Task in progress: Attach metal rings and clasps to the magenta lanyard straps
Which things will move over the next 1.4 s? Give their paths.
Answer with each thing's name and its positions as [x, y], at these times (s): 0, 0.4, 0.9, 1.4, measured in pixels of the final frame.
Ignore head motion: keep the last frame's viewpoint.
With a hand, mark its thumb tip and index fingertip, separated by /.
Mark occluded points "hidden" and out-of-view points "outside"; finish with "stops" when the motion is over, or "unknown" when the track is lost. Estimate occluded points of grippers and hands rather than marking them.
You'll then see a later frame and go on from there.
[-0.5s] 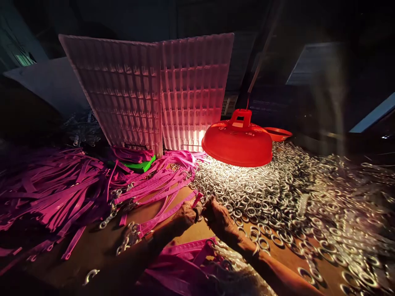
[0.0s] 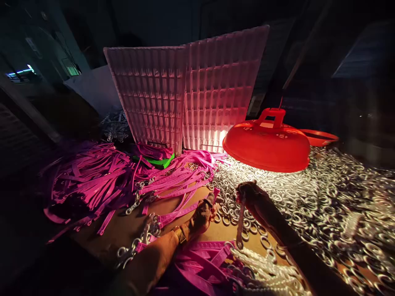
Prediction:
magenta lanyard strap: [215, 197] [223, 205] [216, 210] [202, 239]
metal ring with clear strip: [241, 220] [232, 208] [230, 210] [232, 218]
left hand: [216, 196]/[219, 209] [223, 202]/[214, 211] [227, 210]/[218, 217] [235, 217]/[227, 224]
right hand: [240, 185]/[240, 188] [234, 200]/[235, 207] [229, 207]/[232, 212] [229, 229]/[227, 218]

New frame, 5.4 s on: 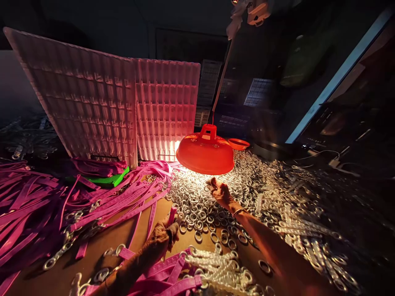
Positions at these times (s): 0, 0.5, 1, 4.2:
magenta lanyard strap: [171, 218] [172, 219] [169, 215] [183, 288]
metal ring clasp: [210, 186] [196, 229] [194, 227] [195, 284]
left hand: [182, 220]/[182, 223] [183, 219]/[183, 231] [180, 215]/[180, 228] [193, 283]/outside
right hand: [208, 188]/[206, 186] [187, 215]/[184, 209] [185, 215]/[182, 212] outside/[192, 295]

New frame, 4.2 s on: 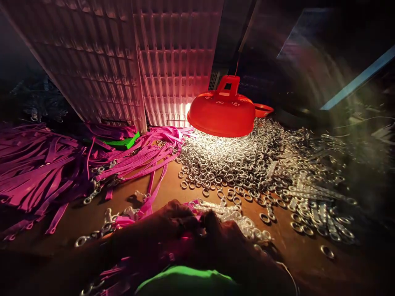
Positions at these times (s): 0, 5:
left hand: [202, 221]/[198, 234] [187, 181]/[183, 184]
right hand: [200, 239]/[200, 229] [187, 180]/[188, 181]

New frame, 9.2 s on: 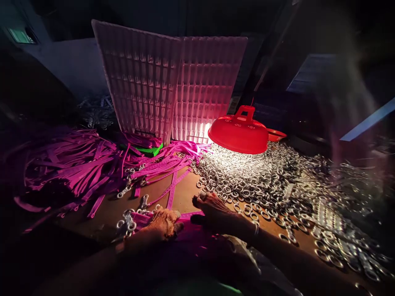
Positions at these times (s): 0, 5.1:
bundle of magenta lanyards with clasps: [194, 240] [202, 234]
left hand: [182, 224]/[177, 224] [206, 193]/[207, 197]
right hand: [195, 219]/[198, 210] [213, 186]/[213, 194]

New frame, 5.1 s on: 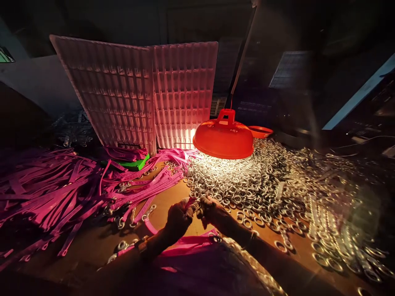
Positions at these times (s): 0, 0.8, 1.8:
magenta lanyard strap: [189, 203] [183, 193] [178, 229]
metal ring clasp: hidden [202, 183] [197, 201]
left hand: [192, 208]/[195, 211] [189, 192]/[194, 198] [199, 201]/[195, 210]
right hand: [198, 200]/[199, 207] [205, 177]/[204, 181] [196, 191]/[199, 197]

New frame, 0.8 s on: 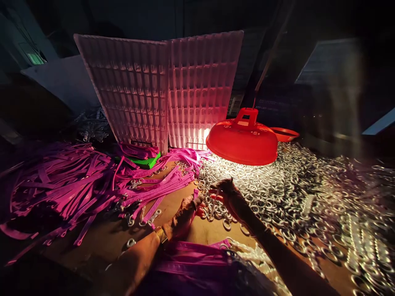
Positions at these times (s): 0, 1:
magenta lanyard strap: [195, 197] [188, 236]
metal ring clasp: [216, 189] [210, 207]
left hand: [201, 197]/[206, 204] [212, 210]/[207, 218]
right hand: [220, 183]/[218, 186] [209, 197]/[212, 204]

